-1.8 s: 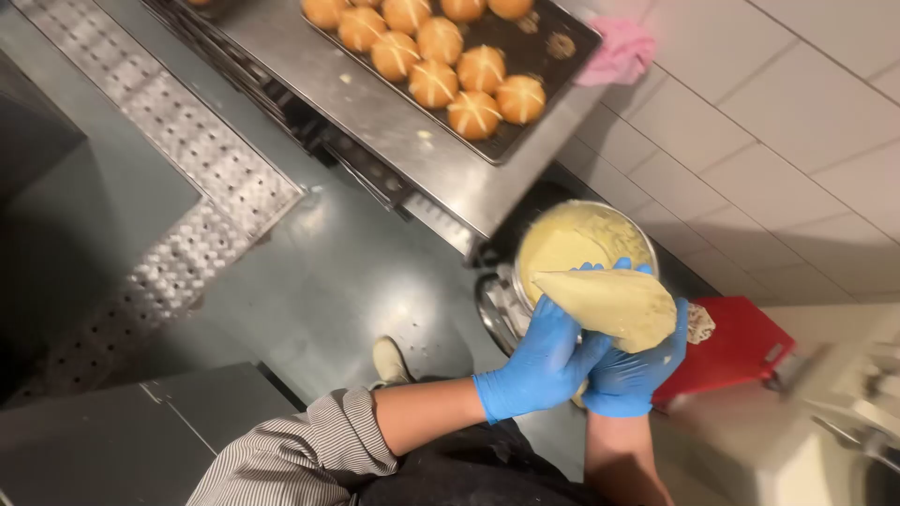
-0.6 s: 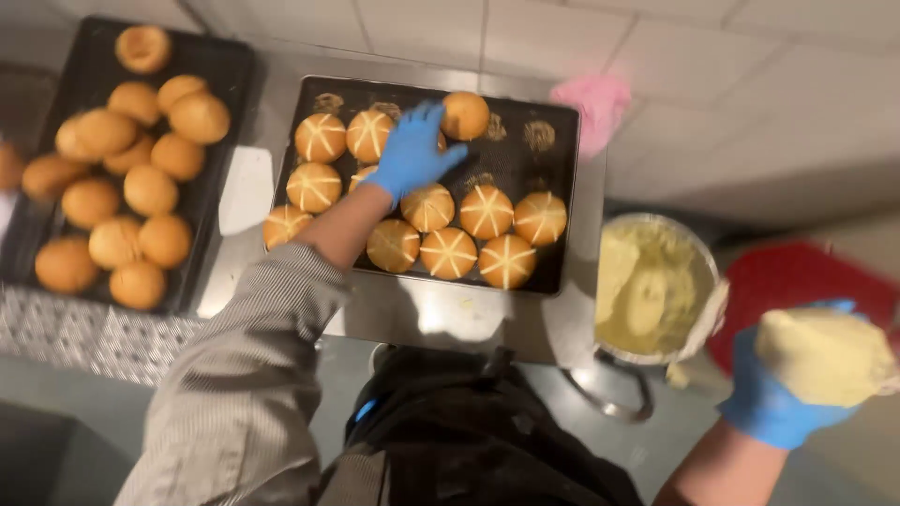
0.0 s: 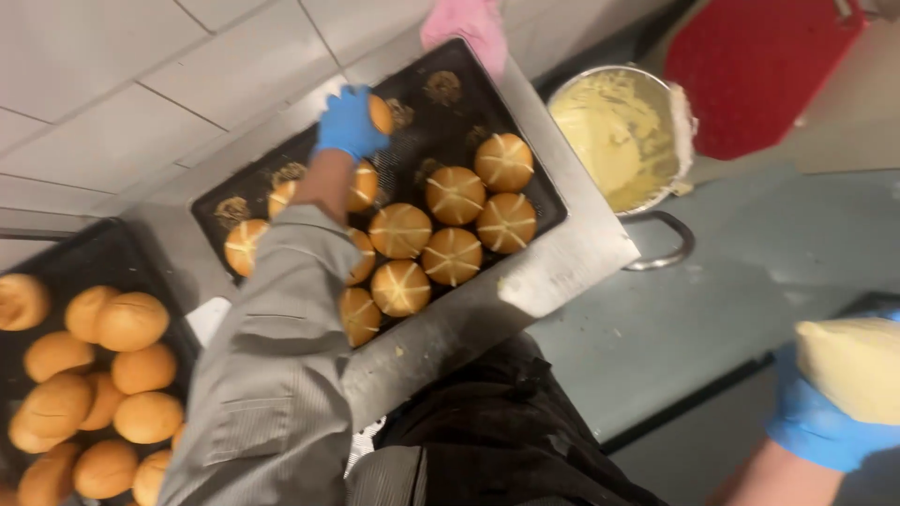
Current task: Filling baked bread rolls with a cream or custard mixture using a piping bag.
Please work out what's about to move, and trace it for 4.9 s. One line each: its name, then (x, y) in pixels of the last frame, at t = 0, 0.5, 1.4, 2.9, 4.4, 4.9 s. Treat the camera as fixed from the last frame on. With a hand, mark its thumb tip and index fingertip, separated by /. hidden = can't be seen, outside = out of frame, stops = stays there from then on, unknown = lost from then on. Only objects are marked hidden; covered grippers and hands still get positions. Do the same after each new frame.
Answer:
piping bag of yellow cream: (855, 365) (762, 297) (568, 312) (486, 338) (495, 341) (489, 333)
round scored bread roll: (375, 115) (455, 322) (456, 330) (446, 327) (463, 325) (462, 319)
left hand: (384, 142)/(366, 92) (470, 364)/(459, 306) (474, 385)/(447, 360) (431, 370)/(419, 341) (443, 370)/(443, 346) (442, 376)/(433, 354)
right hand: (829, 331)/(826, 351) (763, 265)/(755, 261) (604, 292)/(568, 285) (507, 308)/(507, 321) (517, 322)/(514, 327) (509, 302)/(511, 314)

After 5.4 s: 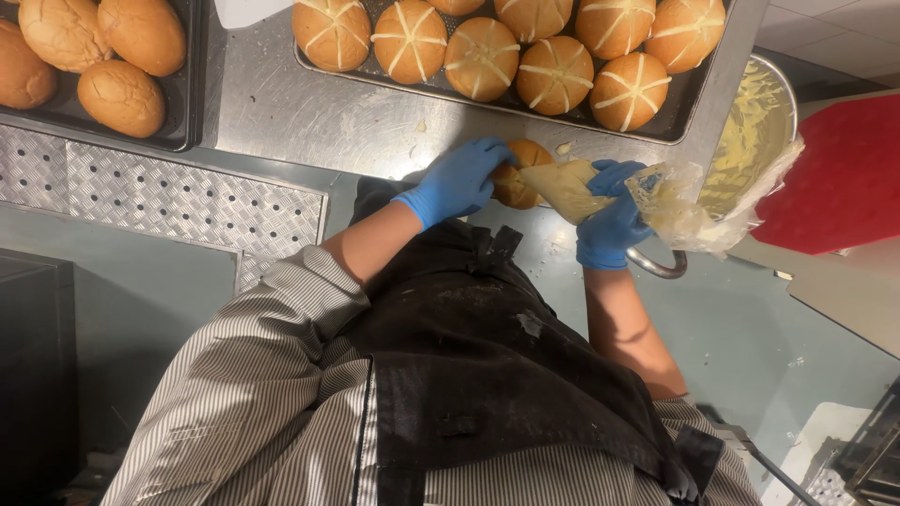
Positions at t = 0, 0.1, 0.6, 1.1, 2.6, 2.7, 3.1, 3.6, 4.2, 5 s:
piping bag of yellow cream: (577, 188) (570, 188) (563, 182) (576, 189) (726, 194) (692, 201) (610, 205) (587, 193) (657, 214) (742, 255)
round scored bread roll: (522, 171) (518, 173) (520, 169) (517, 173) (548, 182) (546, 182) (543, 176) (542, 171) (550, 163) outside
left hand: (485, 183)/(511, 161) (486, 188)/(506, 159) (479, 172)/(486, 148) (487, 176)/(511, 159) (518, 208)/(534, 168) (518, 209)/(529, 170) (521, 207)/(524, 165) (512, 215)/(505, 164) (531, 196)/(537, 186) outside
right hand: (633, 177)/(628, 179) (624, 178)/(622, 178) (615, 170)/(611, 173) (629, 176)/(622, 181) (833, 213)/(795, 199) (817, 200)/(772, 205) (687, 211)/(661, 211) (645, 202)/(634, 204) (779, 223)/(735, 240) (842, 290)/(807, 251)

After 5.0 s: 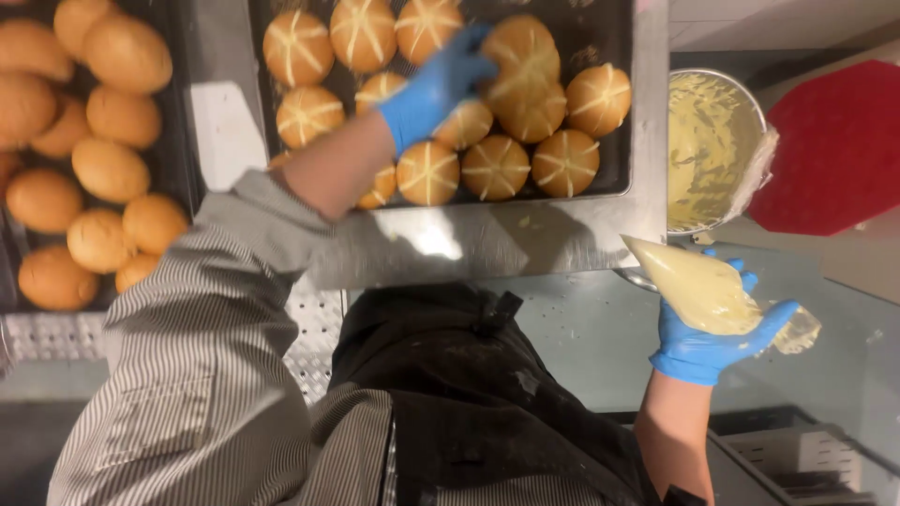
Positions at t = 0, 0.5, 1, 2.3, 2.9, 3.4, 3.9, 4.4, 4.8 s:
piping bag of yellow cream: (700, 288) (714, 322) (717, 318) (556, 302) (729, 281) (656, 244) (592, 233) (566, 227) (551, 224)
round scored bread roll: (520, 59) outside (530, 27) (530, 27) (530, 27) hidden hidden hidden hidden
round scored bread roll: (155, 224) (155, 224) (155, 224) (265, 236) (533, 220) (514, 219) stops
left hand: (496, 76)/(505, 44) outside unknown
right hand: (798, 306)/(754, 275) (815, 357)/(765, 322) (819, 357)/(773, 323) (638, 296)/(589, 299) (825, 295)/(774, 270) (745, 227)/(692, 225) (659, 204)/(616, 206) (610, 198)/(601, 220) (598, 194)/(591, 219)

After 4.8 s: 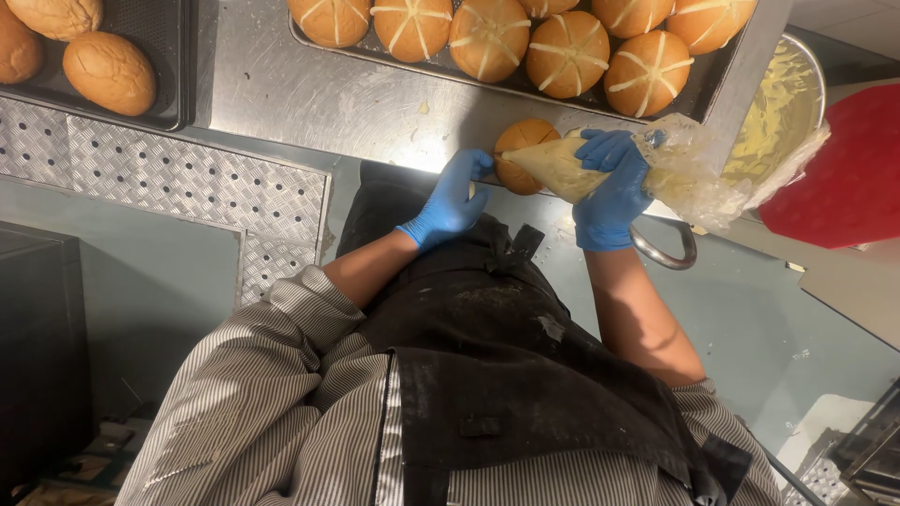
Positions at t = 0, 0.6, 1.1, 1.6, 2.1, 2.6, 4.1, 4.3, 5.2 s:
piping bag of yellow cream: (567, 164) (587, 181) (572, 176) (577, 171) (575, 174) (565, 170) (609, 164) (579, 164) (618, 156)
left hand: (482, 189)/(488, 161) (491, 174)/(520, 148) (491, 192)/(504, 136) (489, 158)/(521, 121) (483, 184)/(511, 157) (479, 181)/(491, 147) (502, 200)/(505, 154) (500, 206)/(505, 154) (487, 153)/(528, 116)
right hand: (634, 142)/(614, 170) (647, 161)/(624, 187) (646, 156)/(620, 183) (645, 148)/(625, 171) (634, 158)/(619, 177) (627, 147)/(612, 167) (688, 142)/(652, 151) (641, 135)/(617, 154) (722, 130)/(686, 151)

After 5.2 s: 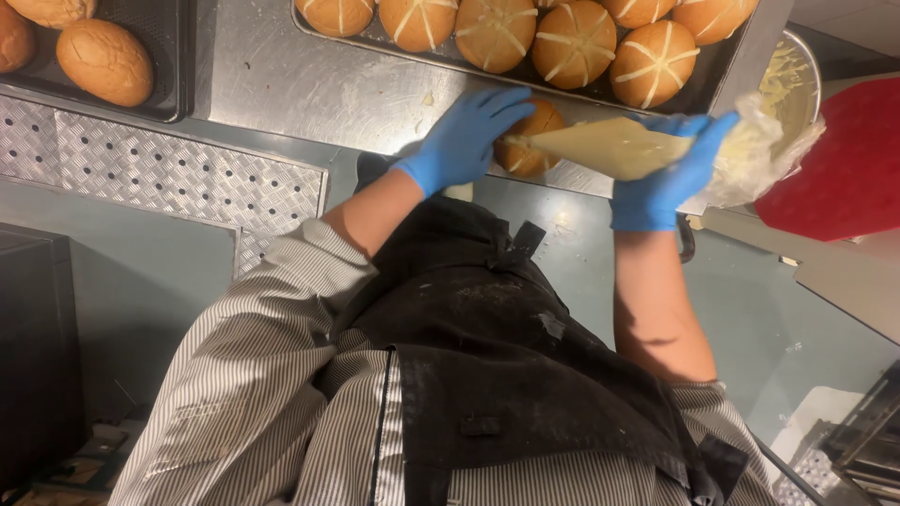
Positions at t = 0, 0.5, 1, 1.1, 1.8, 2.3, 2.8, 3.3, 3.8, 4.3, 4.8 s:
piping bag of yellow cream: (619, 148) (669, 175) (572, 154) (559, 154) (620, 157) (668, 176) (594, 164) (582, 163) (766, 216) (749, 256) (723, 297)
round scored bread roll: (529, 136) (518, 146) (512, 147) (508, 147) (521, 144) (541, 145) (538, 146) (532, 147) (550, 157) (621, 105) outside
left hand: (485, 144)/(527, 107) (473, 169)/(494, 138) (475, 182)/(490, 132) (474, 184)/(487, 131) (493, 188)/(494, 163) (497, 179)/(524, 143) (488, 187)/(517, 157) (485, 179)/(490, 150) (527, 177)/(528, 165) (581, 102)/(596, 78) outside
right hand: (726, 120)/(688, 142) (785, 160)/(739, 179) (646, 125)/(618, 145) (631, 123)/(602, 143) (728, 134)/(688, 150) (791, 163)/(752, 171) (671, 143)/(645, 161) (659, 139)/(650, 135) (866, 216)/(812, 178) (831, 291)/(789, 253) (797, 351)/(758, 311)

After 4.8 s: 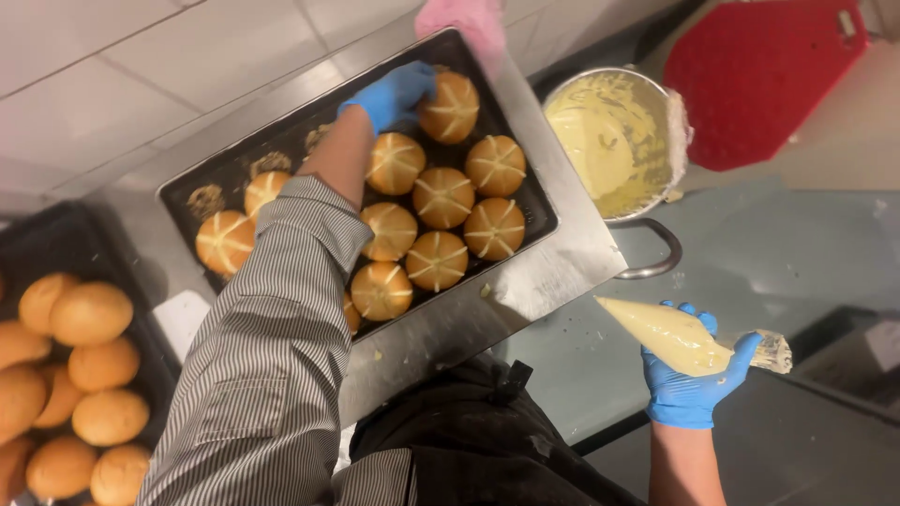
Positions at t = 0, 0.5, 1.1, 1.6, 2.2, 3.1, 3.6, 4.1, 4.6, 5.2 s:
piping bag of yellow cream: (675, 336) (685, 358) (681, 299) (672, 301) (688, 317) (694, 311) (594, 224) (538, 278) (593, 354) (637, 293)
round scored bread roll: (447, 107) (462, 123) (462, 123) (462, 123) (462, 123) (462, 123) (462, 123) (462, 123) (462, 123) hidden
pale golden bread roll: (110, 417) (110, 417) (110, 417) (110, 417) (110, 417) (110, 417) (110, 417) (176, 402) (313, 419) (470, 316)
left hand: (433, 87)/(440, 73) (416, 85)/(419, 74) (199, 196)/(196, 196) (253, 155)/(259, 147) (329, 112)/(332, 123) (424, 74)/(414, 66) (273, 380)/(252, 354) (208, 414)/(124, 416) (333, 448)/(276, 406) (494, 353)/(467, 315)
right hand: (762, 341)/(705, 334) (778, 369)/(719, 350) (764, 297)/(707, 297) (757, 297)/(701, 293) (781, 319)/(720, 313) (782, 315)/(724, 304) (656, 195)/(605, 202) (598, 253)/(550, 264) (667, 347)/(613, 337) (710, 282)/(654, 275)

